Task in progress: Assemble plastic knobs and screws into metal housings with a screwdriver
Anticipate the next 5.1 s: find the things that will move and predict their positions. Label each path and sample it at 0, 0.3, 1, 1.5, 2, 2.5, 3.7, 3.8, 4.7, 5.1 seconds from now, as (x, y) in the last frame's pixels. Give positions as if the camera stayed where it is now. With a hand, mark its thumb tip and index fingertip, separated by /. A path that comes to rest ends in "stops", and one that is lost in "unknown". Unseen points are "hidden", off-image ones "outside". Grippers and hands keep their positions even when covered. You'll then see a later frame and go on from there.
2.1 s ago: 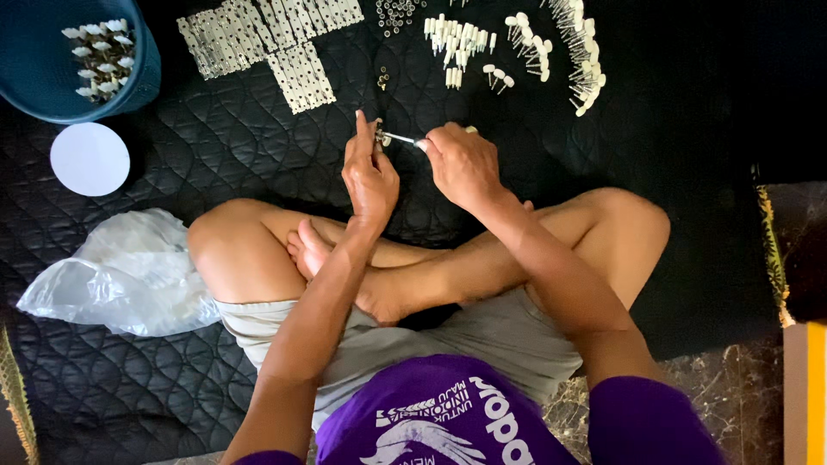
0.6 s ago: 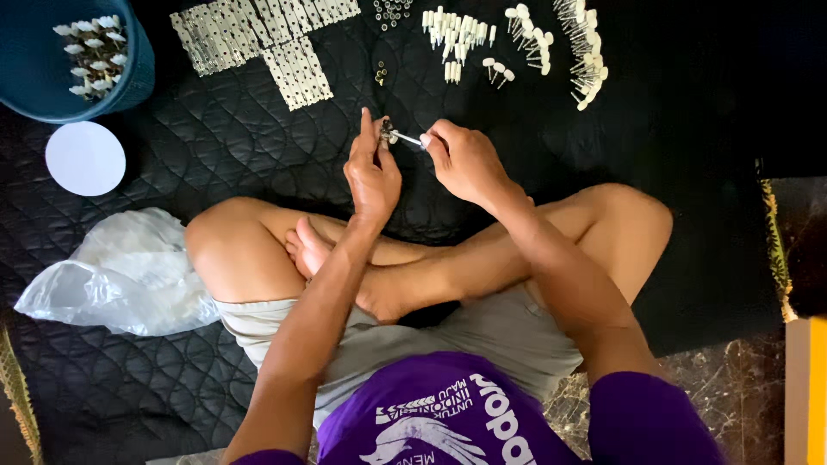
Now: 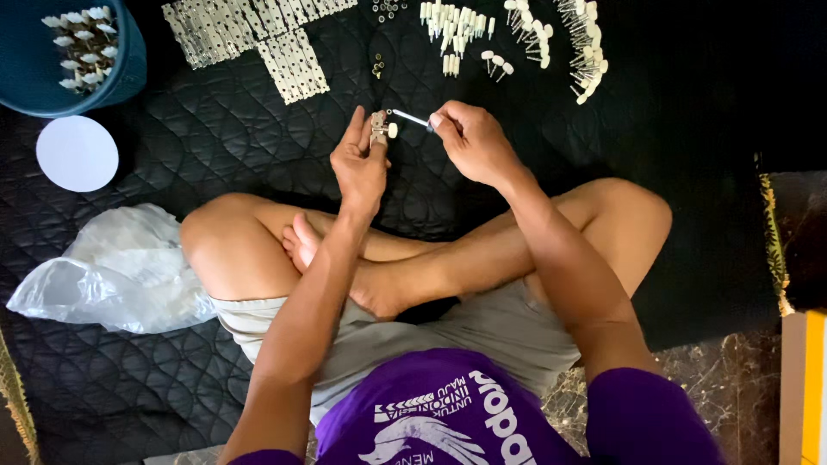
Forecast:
screwdriver with black handle: (430, 125) (442, 123) hidden hidden hidden hidden hidden hidden hidden (409, 137)
metal housing plate with white knob: (379, 133) (346, 129) (382, 144) (387, 141) (389, 153) (394, 154) (392, 168) (392, 172) (378, 167) (378, 160)
left hand: (380, 141)/(359, 107) (353, 137)/(327, 106) (389, 150)/(379, 113) (392, 148)/(386, 117) (397, 153)/(399, 149) (394, 154)/(393, 143) (393, 168)/(399, 154) (391, 173)/(399, 159) (376, 170)/(385, 159) (375, 165)/(383, 153)
right hand: (437, 120)/(432, 126) (446, 127)/(444, 122) (396, 129)/(387, 125) (396, 127)/(394, 116) (396, 134)/(389, 129) (395, 135)/(387, 128) (398, 161)/(388, 153) (399, 165)/(389, 157) (389, 123)/(385, 117) (400, 110)/(393, 111)

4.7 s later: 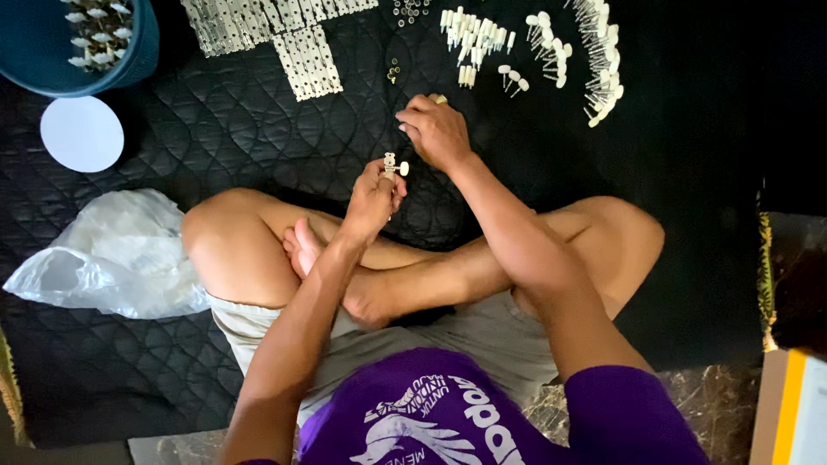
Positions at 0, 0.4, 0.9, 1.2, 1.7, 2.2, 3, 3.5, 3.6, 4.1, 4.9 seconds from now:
right hand: (403, 128)/(399, 121) (417, 118)/(409, 118) (401, 160)/(390, 158) (397, 166)/(388, 165) (400, 162)/(392, 157) (411, 122)/(405, 116) (395, 142)/(391, 144) (393, 154)/(384, 159) (394, 156)/(386, 159) (422, 134)/(410, 126) (425, 133)/(412, 125)

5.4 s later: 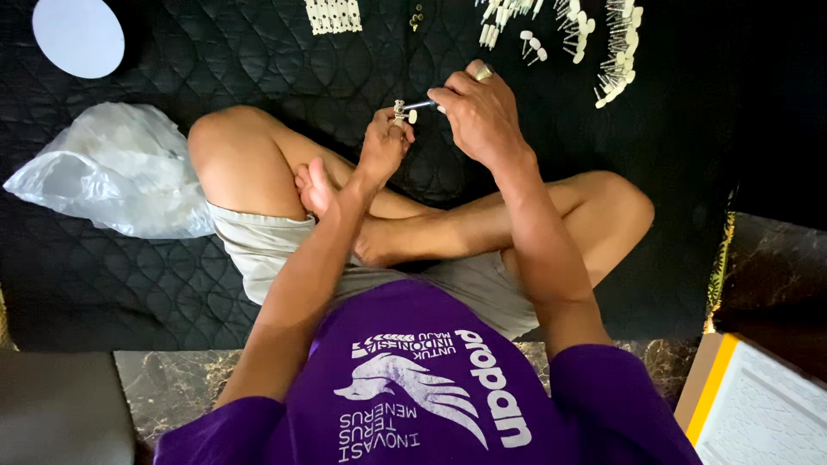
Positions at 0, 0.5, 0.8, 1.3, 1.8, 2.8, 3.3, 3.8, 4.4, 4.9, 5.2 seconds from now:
screwdriver with black handle: (435, 102) (435, 103) (435, 104) (427, 114) (422, 115) (422, 118) hidden hidden hidden hidden hidden
left hand: (394, 128)/(404, 115) (395, 127)/(405, 114) (395, 129)/(404, 116) (394, 125)/(399, 113) (393, 124)/(400, 114) (393, 128)/(400, 116) (394, 128)/(398, 117) (396, 123)/(399, 113) (395, 118)/(401, 110) (389, 110)/(400, 108) (386, 124)/(390, 130)
right hand: (441, 95)/(432, 96) (442, 96)/(433, 98) (441, 97)/(430, 96) (440, 110)/(441, 125) (444, 114)/(436, 127) (424, 113)/(436, 121) (430, 123)/(427, 114) (434, 124)/(430, 109) (428, 130)/(424, 110) (409, 118)/(407, 99) (396, 137)/(405, 101)

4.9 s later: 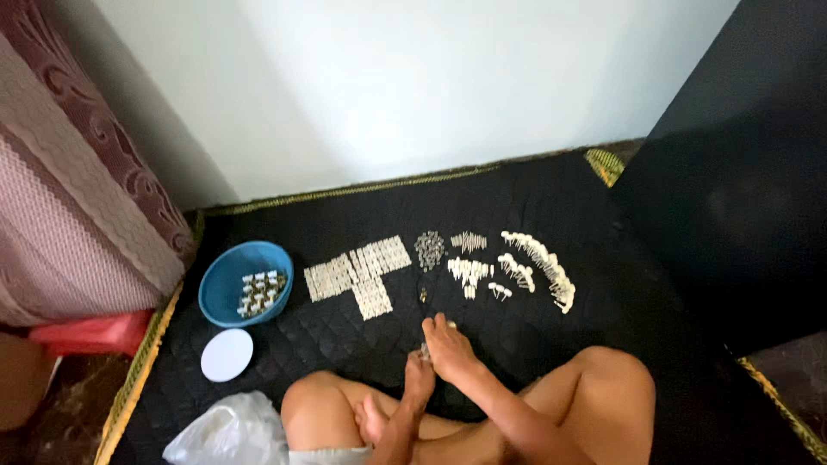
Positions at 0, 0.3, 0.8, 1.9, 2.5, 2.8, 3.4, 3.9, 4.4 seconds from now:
left hand: (423, 357)/(431, 356) (423, 368)/(426, 370) (435, 379)/(434, 380) (431, 362)/(434, 353) (402, 379)/(407, 388) (428, 355)/(430, 347) (427, 356)/(422, 343) stops
right hand: (434, 348)/(430, 336) (429, 363)/(429, 337) (420, 354)/(415, 333) (439, 350)/(436, 320) (436, 348)/(437, 347) (430, 350)/(444, 351) (443, 351)/(450, 356) stops

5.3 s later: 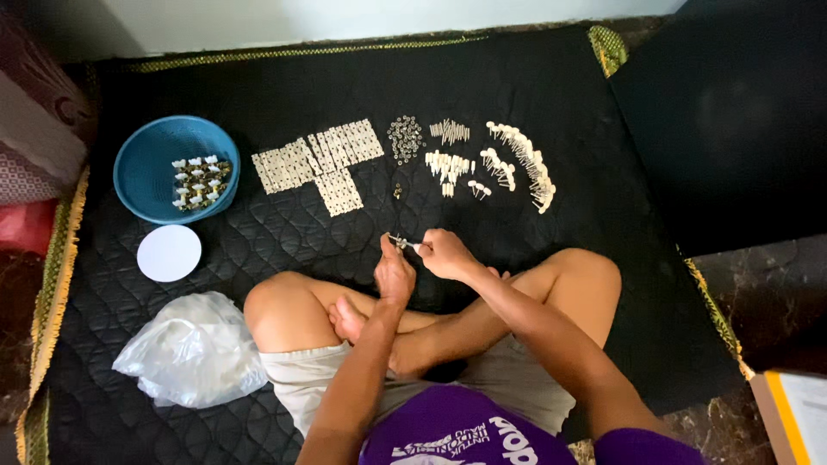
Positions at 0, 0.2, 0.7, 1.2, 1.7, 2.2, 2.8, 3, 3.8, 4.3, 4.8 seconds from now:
screwdriver with black handle: (419, 247) (421, 247) (443, 232) (429, 238) (445, 225) stops
metal housing plate with white knob: (399, 244) (400, 244) (389, 239) (392, 256) (400, 259) (403, 266) (402, 253) (400, 254) (401, 247) (405, 240) (406, 240)
white knob with metal shaft: (539, 207) (539, 207) (539, 207) (539, 207) (539, 207) (539, 207) (544, 200) (540, 204) (444, 234) (423, 244) (418, 245)
left hand: (399, 251)/(386, 233) (400, 252)/(387, 233) (389, 248)/(382, 231) (385, 241)/(392, 231) (400, 245)/(403, 240) (399, 246)/(403, 240) (402, 246)/(397, 229) (400, 245)/(395, 231) (401, 244)/(401, 231) (412, 254)/(401, 237) (405, 250)/(414, 250)
right hand: (421, 245)/(427, 250) (423, 250)/(424, 256) (439, 241)/(438, 236) (427, 251)/(430, 239) (414, 245)/(415, 238) (491, 190)/(487, 193) (542, 206)/(540, 209) (534, 211)/(538, 211) (450, 234)/(445, 228) (429, 243)/(425, 237) (424, 248)/(418, 240)

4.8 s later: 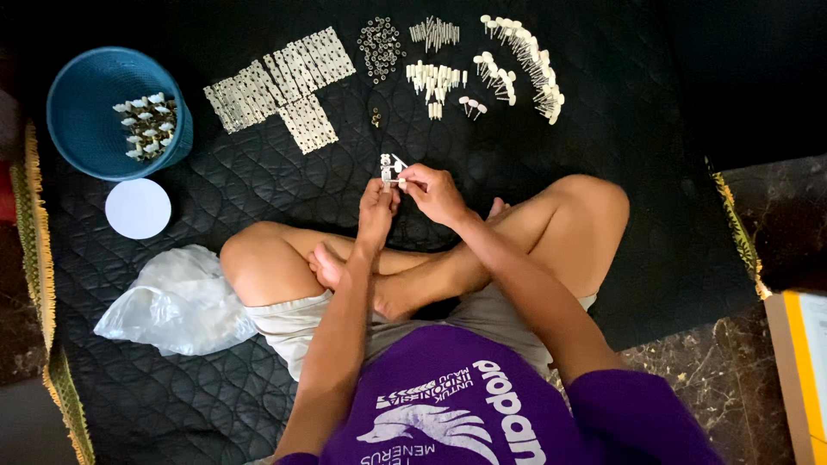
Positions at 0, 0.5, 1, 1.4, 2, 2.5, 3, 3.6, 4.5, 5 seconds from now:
left hand: (386, 187)/(396, 186) (385, 189)/(394, 192) (386, 189)/(395, 195) (386, 192)/(395, 195) (377, 189)/(385, 199) (380, 186)/(389, 197) (376, 184)/(386, 195) (378, 184)/(388, 196) stops
right hand: (404, 185)/(397, 177) (403, 187)/(395, 183) (403, 187)/(397, 184) (400, 188)/(394, 189) (398, 190)/(391, 190) (399, 190)/(397, 200) (393, 187)/(393, 187) (397, 185)/(396, 185) (394, 186)/(391, 180) (398, 182)/(400, 193)

